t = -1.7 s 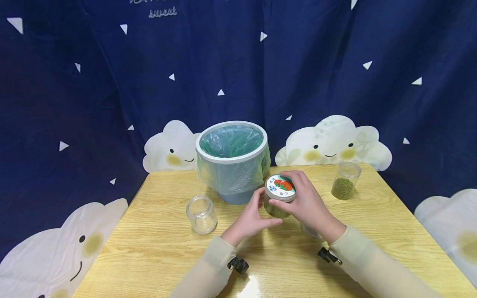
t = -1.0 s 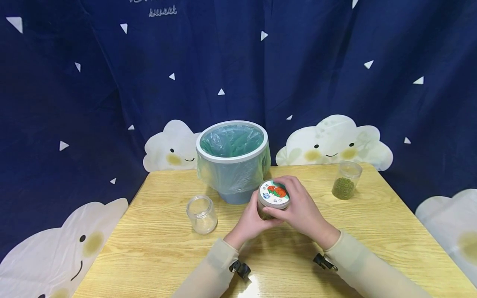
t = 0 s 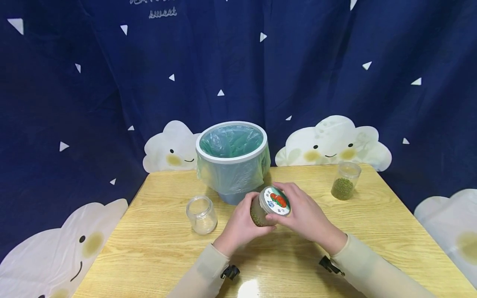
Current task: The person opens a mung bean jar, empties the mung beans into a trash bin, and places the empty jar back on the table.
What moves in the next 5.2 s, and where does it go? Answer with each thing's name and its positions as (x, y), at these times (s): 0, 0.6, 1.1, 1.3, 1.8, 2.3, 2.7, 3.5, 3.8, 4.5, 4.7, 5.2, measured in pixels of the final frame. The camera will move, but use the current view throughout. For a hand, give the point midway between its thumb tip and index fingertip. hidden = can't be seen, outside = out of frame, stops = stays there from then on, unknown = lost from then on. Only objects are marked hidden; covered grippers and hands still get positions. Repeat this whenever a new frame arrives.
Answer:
clear mung bean jar: (267, 209) (268, 213) (268, 215) (268, 217) (268, 220) stops
white lid with strawberry picture: (276, 201) (278, 207) (279, 209) (278, 210) (276, 211) stops
left hand: (270, 210) (271, 215) (271, 218) (272, 219) (273, 220) stops
right hand: (272, 200) (272, 206) (272, 209) (271, 209) (268, 206) (268, 207) (266, 212) (268, 208) (270, 209) (271, 214) stops

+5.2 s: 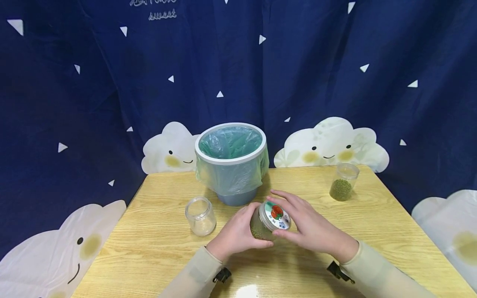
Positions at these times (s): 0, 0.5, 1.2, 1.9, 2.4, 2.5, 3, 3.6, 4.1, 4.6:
right hand: (271, 215) (273, 213) (273, 221) (273, 219) (273, 220) (273, 221) (275, 226) (274, 220) stops

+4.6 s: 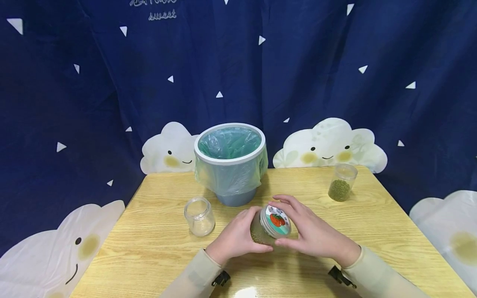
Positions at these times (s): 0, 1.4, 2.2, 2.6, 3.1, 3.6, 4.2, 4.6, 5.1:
white lid with strawberry picture: (277, 221) (279, 223) (279, 224) (279, 226) (280, 226) (283, 224) (296, 217) (314, 218) (337, 228)
right hand: (273, 221) (278, 226) (273, 224) (276, 227) (277, 228) (281, 226) (292, 216) (307, 217) (330, 225)

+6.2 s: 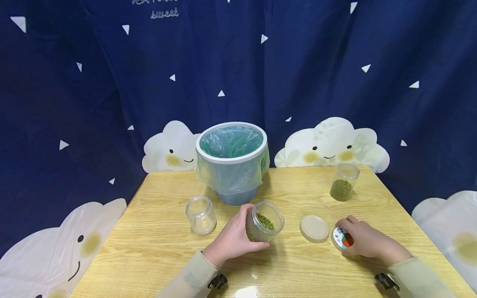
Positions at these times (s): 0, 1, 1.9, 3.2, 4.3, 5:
clear mung bean jar: (265, 223) (256, 217) (240, 194) (223, 159) (197, 145) (188, 145)
left hand: (264, 225) (257, 219) (240, 196) (225, 162) (199, 145) (191, 146)
right hand: (339, 240) (333, 223) (312, 180) (282, 145) (262, 138) (264, 140)

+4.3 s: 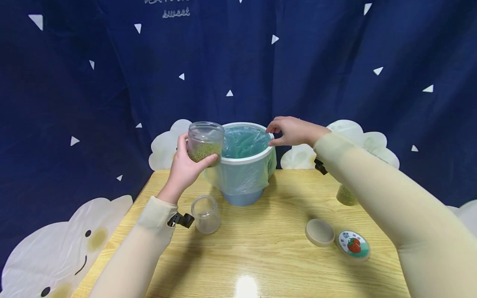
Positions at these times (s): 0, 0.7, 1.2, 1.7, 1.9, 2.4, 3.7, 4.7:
clear mung bean jar: (205, 144) (197, 144) (194, 148) (195, 151) (195, 151) (194, 147) (195, 138) (196, 139)
left hand: (208, 145) (199, 145) (197, 148) (197, 151) (198, 151) (196, 147) (195, 139) (199, 138)

